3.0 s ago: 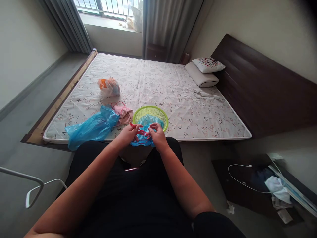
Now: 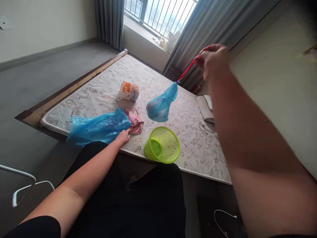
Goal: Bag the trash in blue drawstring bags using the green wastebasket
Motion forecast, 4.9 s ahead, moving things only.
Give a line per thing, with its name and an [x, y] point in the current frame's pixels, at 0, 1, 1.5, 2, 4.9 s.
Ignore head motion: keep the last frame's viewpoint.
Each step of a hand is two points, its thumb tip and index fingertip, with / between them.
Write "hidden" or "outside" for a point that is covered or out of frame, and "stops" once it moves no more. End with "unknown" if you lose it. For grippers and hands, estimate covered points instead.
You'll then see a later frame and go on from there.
blue drawstring bag: [160, 106] [151, 110] stops
green plastic wastebasket: [162, 145] [165, 146] [172, 153] [166, 150] [162, 144]
pink cloth: [135, 122] [132, 122] [155, 131] [188, 145] [153, 118]
left hand: [129, 136]/[130, 130] [130, 116]/[128, 114] unknown
right hand: [200, 53]/[205, 48] [180, 152]/[177, 152] [162, 137]/[179, 120] [182, 144]/[181, 142] [166, 117]/[163, 116]

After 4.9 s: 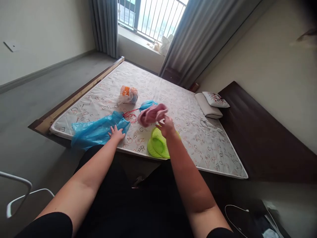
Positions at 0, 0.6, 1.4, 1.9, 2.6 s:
blue drawstring bag: [99, 130] [121, 147] [149, 171] [154, 180] [154, 169]
pink cloth: [152, 115] [148, 130] stops
right hand: [164, 114]/[162, 113] [138, 146]/[137, 148] [164, 164]/[159, 155] [160, 179]/[151, 178] [180, 162]/[183, 150]

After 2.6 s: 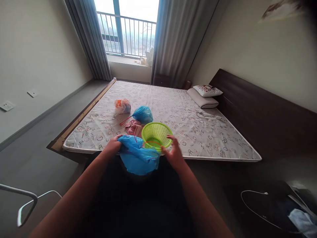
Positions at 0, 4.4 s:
blue drawstring bag: [139, 156] [154, 136]
left hand: [124, 144]/[127, 138] [138, 139]/[137, 137]
right hand: [161, 147]/[164, 137] [175, 138]/[176, 137]

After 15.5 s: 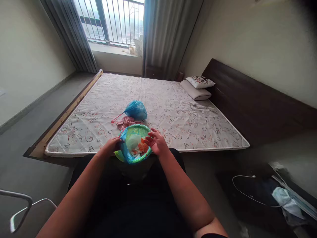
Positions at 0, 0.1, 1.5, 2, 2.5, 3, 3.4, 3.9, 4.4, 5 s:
blue drawstring bag: [134, 145] [134, 145] [136, 151] [139, 153] [140, 159] [143, 158] [145, 156] [145, 157] [143, 156] [140, 155]
left hand: [122, 140]/[122, 141] [123, 141]/[122, 143] [103, 125]/[105, 122] [129, 130]/[130, 129] [141, 142]/[140, 143] [144, 147]/[144, 142] [141, 147]/[144, 136] [148, 149]/[147, 147] [136, 141]/[136, 147] [134, 138]/[132, 141]
right hand: [150, 132]/[152, 129] [151, 131]/[153, 127] [170, 130]/[171, 128] [152, 126]/[151, 120] [137, 138]/[137, 139] [147, 124]/[147, 127] [146, 123]/[148, 126] [144, 126]/[146, 129] [152, 129]/[155, 130] [139, 160]/[141, 161]

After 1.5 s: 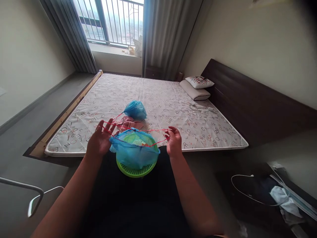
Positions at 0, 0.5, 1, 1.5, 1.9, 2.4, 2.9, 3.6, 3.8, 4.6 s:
blue drawstring bag: [135, 150] [138, 152] [139, 158] [142, 157] [144, 155] [144, 156] [142, 155] [139, 154] [137, 155] [131, 159]
left hand: [102, 124]/[104, 121] [129, 129]/[130, 128] [140, 141]/[139, 142] [143, 146]/[143, 141] [140, 146]/[143, 135] [147, 148]/[147, 147] [136, 140]/[135, 147] [133, 137]/[132, 140] [134, 140]/[133, 144] [132, 143]/[131, 144]
right hand: [169, 130]/[170, 127] [151, 125]/[150, 120] [136, 137]/[136, 139] [146, 123]/[146, 126] [145, 123]/[147, 126] [143, 126]/[145, 128] [151, 128]/[155, 130] [138, 159]/[140, 160] [146, 141]/[143, 138] [133, 147]/[134, 147]

